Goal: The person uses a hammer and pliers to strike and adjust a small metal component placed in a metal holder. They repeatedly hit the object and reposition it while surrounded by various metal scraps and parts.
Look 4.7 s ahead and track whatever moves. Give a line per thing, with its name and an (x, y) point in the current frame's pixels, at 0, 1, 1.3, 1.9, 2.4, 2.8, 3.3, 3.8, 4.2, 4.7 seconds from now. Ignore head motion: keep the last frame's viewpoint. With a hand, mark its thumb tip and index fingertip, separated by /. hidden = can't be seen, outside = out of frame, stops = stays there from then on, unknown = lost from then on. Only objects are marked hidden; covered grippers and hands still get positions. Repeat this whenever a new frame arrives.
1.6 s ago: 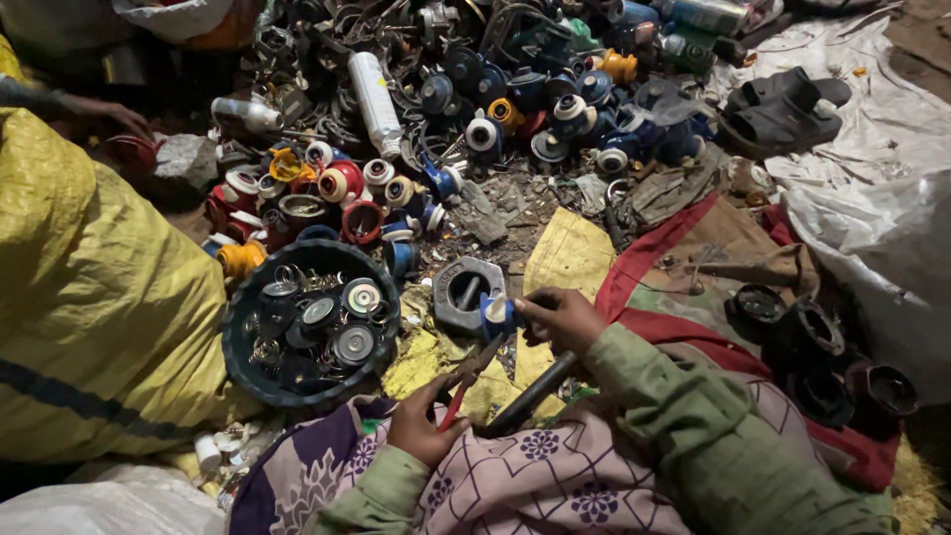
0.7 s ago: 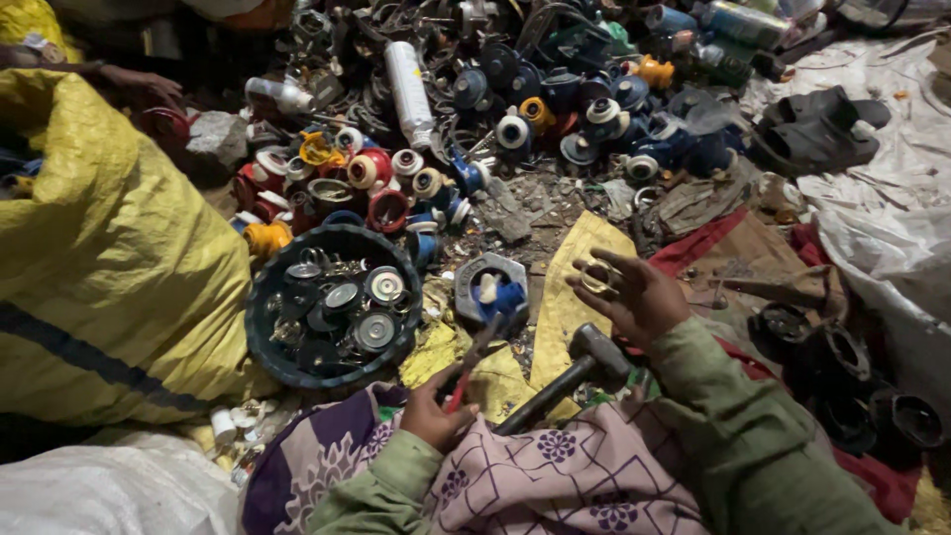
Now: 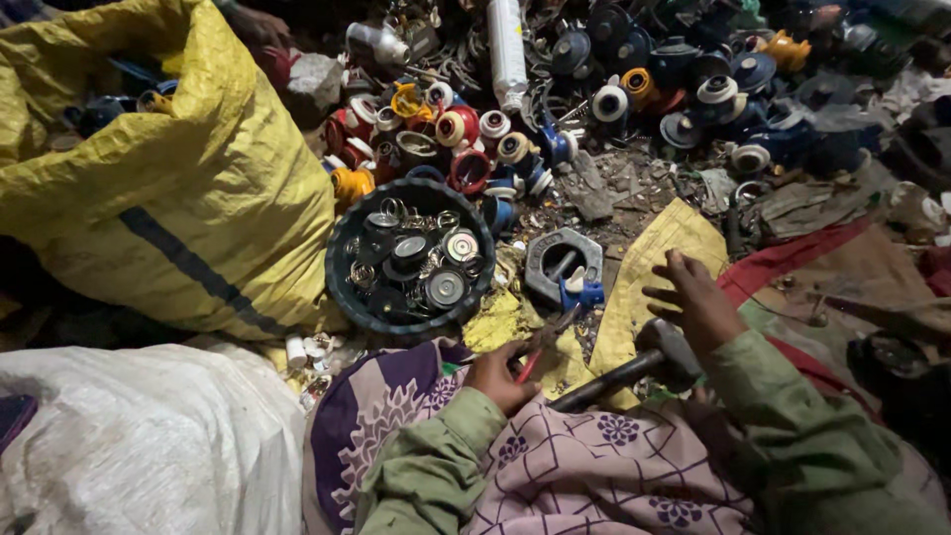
red-handled pliers: (541, 346) (543, 355) (539, 344) (536, 339) (544, 365) (547, 352) (540, 351) (539, 343) (535, 345) (532, 346)
metal hammer: (636, 366) (636, 366) (636, 366) (612, 373) (671, 347) (671, 347) (671, 347) (657, 348) (651, 349) (644, 342)
small blue valve body: (582, 294) (581, 316) (573, 315) (572, 314) (596, 334) (594, 322) (590, 323) (584, 320) (579, 322) (576, 325)
left hand: (537, 391)/(523, 347) (529, 393)/(527, 363) (527, 384)/(525, 371) (535, 364)/(523, 369) (523, 402)/(523, 367) (539, 386)/(527, 379) (541, 389)/(511, 355) (543, 367)/(519, 366) (540, 368)/(512, 368) (539, 371)/(509, 367)
right hand: (675, 259)/(665, 260) (635, 290)/(648, 288) (632, 300)/(648, 299) (620, 337)/(637, 330) (601, 350)/(598, 314) (594, 331)/(602, 311) (590, 327)/(597, 313) (620, 367)/(649, 359) (613, 357)/(639, 356) (631, 329)/(635, 337)

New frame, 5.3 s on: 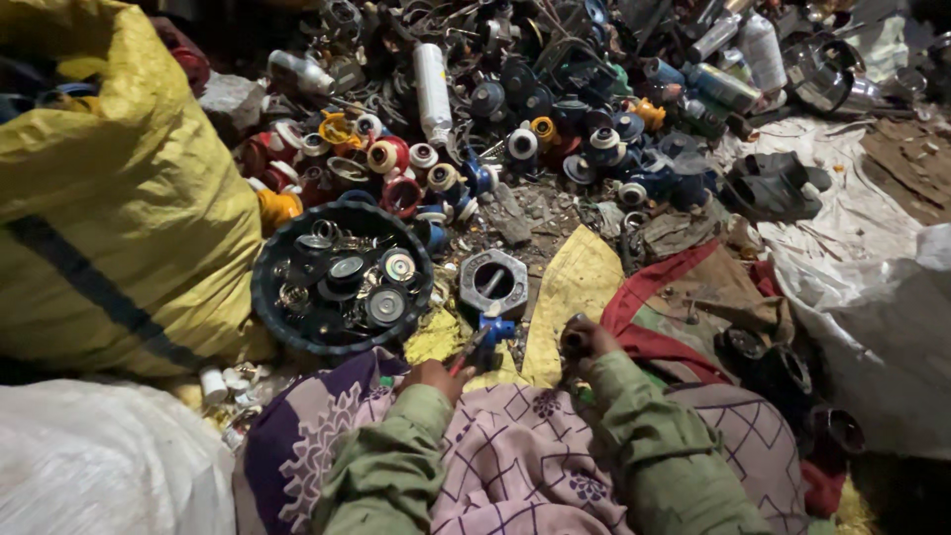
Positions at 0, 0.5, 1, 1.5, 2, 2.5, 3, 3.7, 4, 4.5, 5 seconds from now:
red-handled pliers: (467, 352) (463, 355) (461, 361) (459, 365) (462, 361) (468, 357) (398, 302) (398, 308) (478, 367) (447, 356) (449, 369)
metal hammer: (580, 342) (564, 236) (538, 292) (525, 312) (610, 254) (591, 338) (591, 358) (595, 343) (586, 362) (582, 346) (587, 346)
small blue valve body: (498, 328) (492, 330) (496, 330) (493, 338) (497, 332) (513, 325) (435, 220) hidden hidden hidden hidden
left hand: (472, 375)/(441, 384) (471, 374)/(442, 386) (463, 378)/(439, 382) (468, 378)/(438, 387) (469, 377)/(439, 387) (479, 380)/(450, 375) (421, 327)/(413, 324) (400, 297)/(410, 300) (490, 382)/(477, 364) (471, 370)/(467, 358) (504, 396)/(502, 397)
right hand: (570, 322)/(570, 326) (570, 296)/(581, 261) (565, 327)/(575, 318) (547, 334)/(563, 332) (602, 296)/(599, 321) (567, 331)/(568, 339) (531, 392)/(531, 376) (538, 375)/(537, 354) (586, 343)/(588, 328) (600, 325)/(598, 308) (597, 328)/(592, 311)

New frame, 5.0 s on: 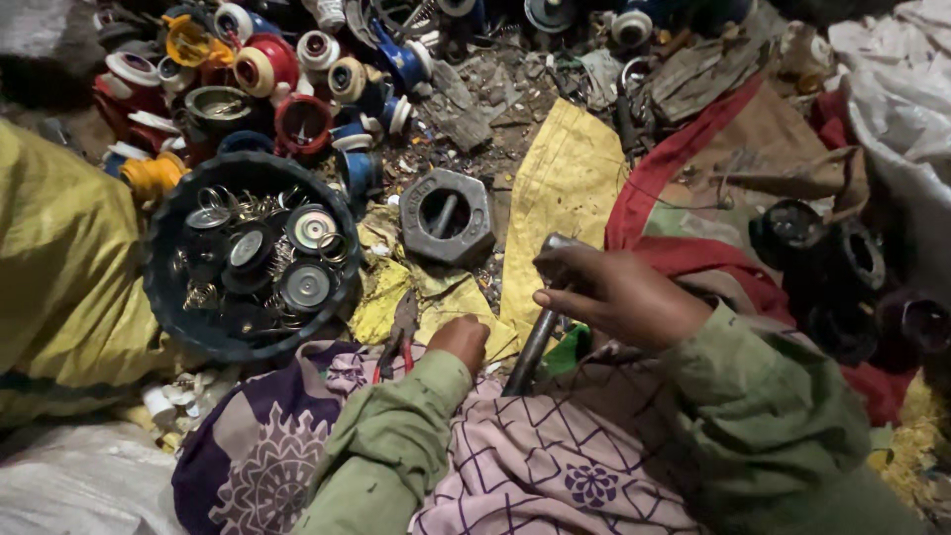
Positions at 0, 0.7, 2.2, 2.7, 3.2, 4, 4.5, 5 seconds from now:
metal hammer: (544, 309) (550, 307) (541, 298) (555, 286) stops
small white plastic piece: hidden hidden hidden hidden (438, 344) (463, 331) (442, 348) (463, 344)
left hand: (477, 343)/(476, 343) (475, 328)/(475, 327) (490, 367)/(484, 356) (485, 322)/(475, 320) (432, 362)/(434, 346) (451, 324)/(457, 326) (442, 331)/(437, 335) (395, 316)/(418, 325)
right hand: (544, 301)/(545, 263) (536, 307)/(540, 270) (527, 315)/(527, 276) (566, 273)/(579, 262) (582, 294)/(590, 282) (575, 278)/(590, 261) (532, 266)/(523, 261) (462, 295)/(451, 326)

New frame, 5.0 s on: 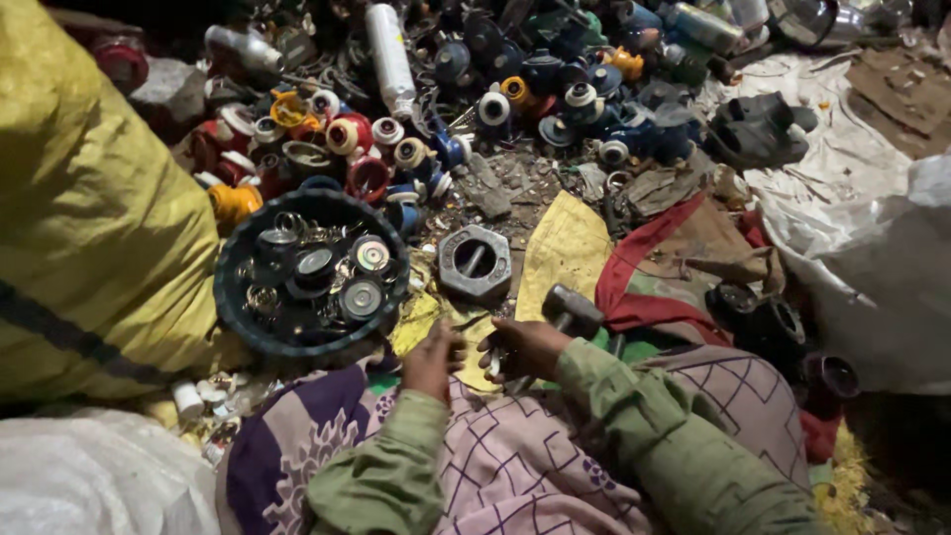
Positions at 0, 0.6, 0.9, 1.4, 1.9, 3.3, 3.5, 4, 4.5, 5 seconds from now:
dark-handled screwdriver: (611, 214) (611, 214) (611, 214) (611, 214) (611, 214) (611, 214) (616, 213) (573, 250) hidden hidden
left hand: (446, 330)/(459, 344) (454, 359)/(460, 340) (464, 344)/(463, 338) (456, 348)/(458, 341) (404, 308)/(414, 305) (485, 316)/(487, 322) (485, 315)/(486, 321) (489, 316)/(490, 322) (493, 309)/(490, 315) (496, 306)/(493, 313)
right hand: (499, 320)/(485, 347) outside/(907, 152) (761, 242)/(742, 239) (598, 332)/(604, 313) (603, 328)/(603, 317) (634, 166)/(637, 168) (615, 234)/(631, 231) (589, 238)/(575, 232) (577, 171)/(581, 129) (596, 121)/(591, 99)

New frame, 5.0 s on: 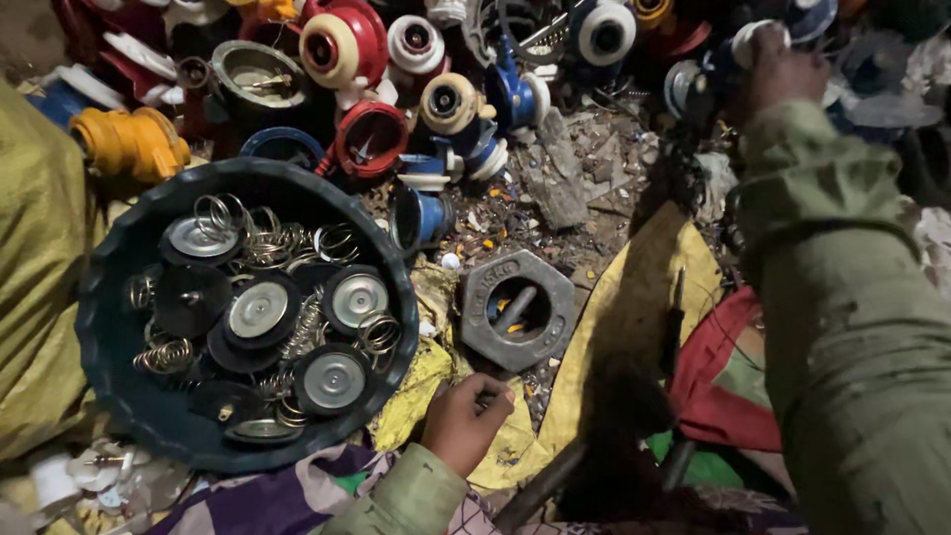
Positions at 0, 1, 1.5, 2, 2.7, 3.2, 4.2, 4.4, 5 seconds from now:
blue regulator with white knob: (603, 37) (603, 37) (603, 37) (603, 37) (591, 15) (644, 116) (643, 302) outside (462, 524)
dark blue regulator with cream knob: (761, 48) (742, 79) stops
left hand: (512, 396)/(506, 397) (518, 400)/(510, 400) (522, 395)/(515, 395) (525, 394)/(516, 395) (521, 390)/(510, 390) (531, 396)/(519, 394) (513, 385)/(502, 378) (494, 433)/(505, 405) outside/(474, 443)
right hand: (751, 78)/(761, 34) (651, 100)/(654, 87) (552, 55)/(538, 25) (561, 78)/(556, 69) (563, 44)/outside (655, 170)/(683, 164) (613, 344)/(661, 271) outside/(615, 523) (618, 449)/(616, 417)

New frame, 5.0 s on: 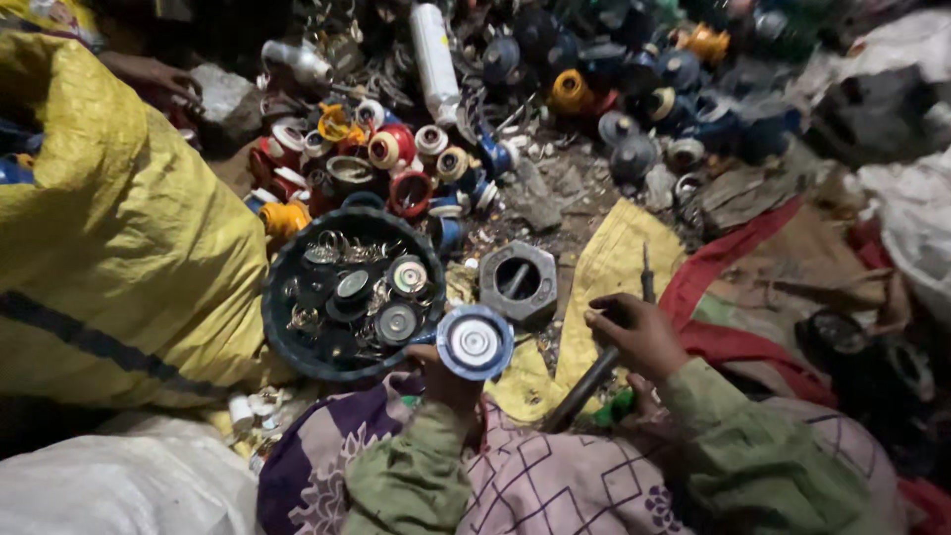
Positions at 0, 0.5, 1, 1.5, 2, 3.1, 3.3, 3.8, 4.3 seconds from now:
metal hammer: (588, 380) (588, 380) (588, 380) (605, 355) (624, 345) (611, 281) (580, 258) (548, 284) (529, 291)
blue regulator with white knob: (474, 343) (537, 340) (546, 358) (491, 310) (501, 309) (501, 312) (502, 309) (500, 314) (495, 312)
left hand: (441, 335)/(478, 304) (550, 363)/(515, 279) (547, 359)/(539, 329) (498, 326)/(480, 303) (506, 323)/(480, 306) (507, 327)/(474, 310) (511, 327)/(480, 311) (508, 322)/(481, 305) (508, 319)/(479, 302)
right hand: (584, 316)/(586, 306) (549, 329)/(545, 315) (554, 335)/(550, 317) (572, 345)/(587, 343) (584, 371)/(610, 379) (608, 329)/(616, 296) (579, 322)/(592, 259) (561, 340)/(568, 288) (546, 330)/(549, 292)

